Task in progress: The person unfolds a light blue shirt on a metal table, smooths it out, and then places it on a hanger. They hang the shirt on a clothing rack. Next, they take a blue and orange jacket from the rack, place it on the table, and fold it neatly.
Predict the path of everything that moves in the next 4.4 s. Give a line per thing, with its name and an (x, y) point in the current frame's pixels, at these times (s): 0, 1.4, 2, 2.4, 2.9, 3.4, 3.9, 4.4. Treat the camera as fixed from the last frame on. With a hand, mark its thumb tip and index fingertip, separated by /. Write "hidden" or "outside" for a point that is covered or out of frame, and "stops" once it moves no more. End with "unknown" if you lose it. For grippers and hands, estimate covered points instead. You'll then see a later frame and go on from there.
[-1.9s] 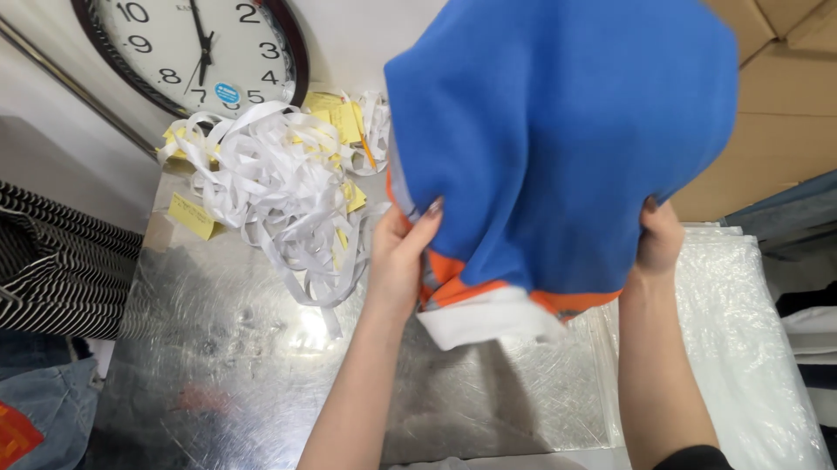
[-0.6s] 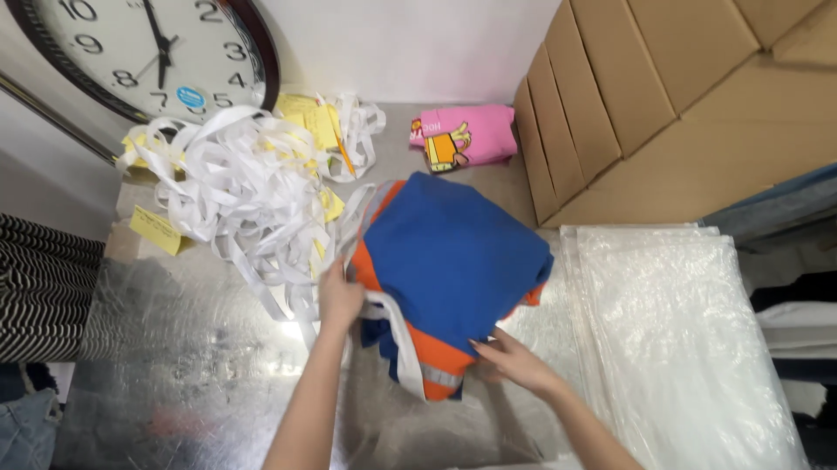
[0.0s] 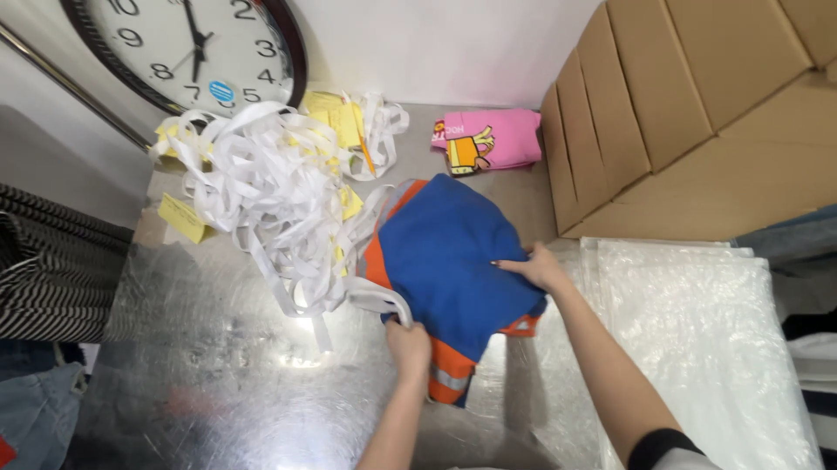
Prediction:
blue and orange jacket: (451, 277) (457, 296) (463, 311) (461, 305) (459, 310) (477, 302) (477, 312) (469, 316)
left hand: (416, 322)/(399, 315) (451, 274)/(393, 289) (464, 271)/(443, 278) (456, 257)/(451, 268) (472, 258)/(470, 268) (463, 312)/(420, 276) (478, 339)/(454, 289) (463, 315)/(453, 295)
right hand: (494, 266)/(523, 252) (458, 245)/(485, 238) (476, 252)/(466, 263) (501, 240)/(514, 244) (478, 237)/(487, 241) (525, 232)/(520, 231) (524, 232)/(513, 235) (510, 244)/(528, 256)

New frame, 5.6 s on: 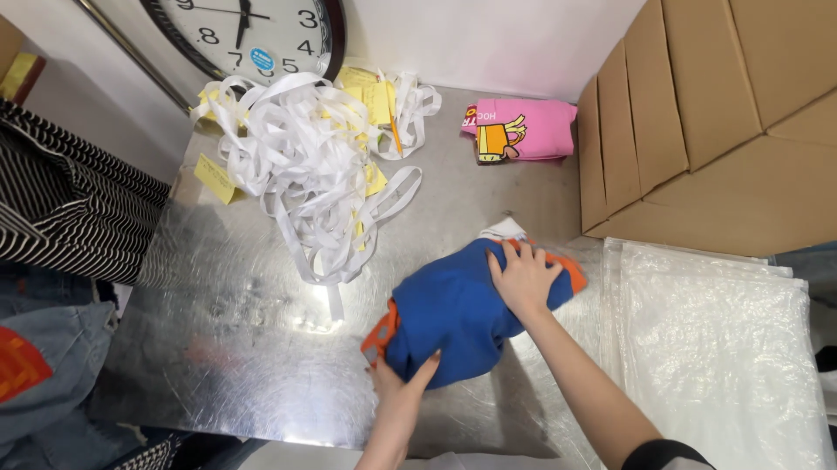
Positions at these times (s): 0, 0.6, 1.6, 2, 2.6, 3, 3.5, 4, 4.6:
blue and orange jacket: (464, 307) (474, 320) (493, 332) (496, 333) (491, 274) (504, 136) (516, 93) (513, 98) (516, 102)
left hand: (437, 351)/(383, 336) (436, 327)/(390, 315) (437, 307)/(426, 294) (440, 312)/(421, 274) (461, 270)/(440, 248) (481, 137)/(448, 126) (495, 86)/(465, 74) (487, 94)/(494, 66) (485, 101)/(490, 69)
right hand: (490, 253)/(505, 243) (512, 334)/(498, 256) (521, 332)/(524, 303) (552, 366)/(572, 346) (542, 271)/(560, 241) (543, 125)/(575, 115) (554, 85)/(598, 64) (534, 95)/(558, 72) (526, 108)/(549, 85)

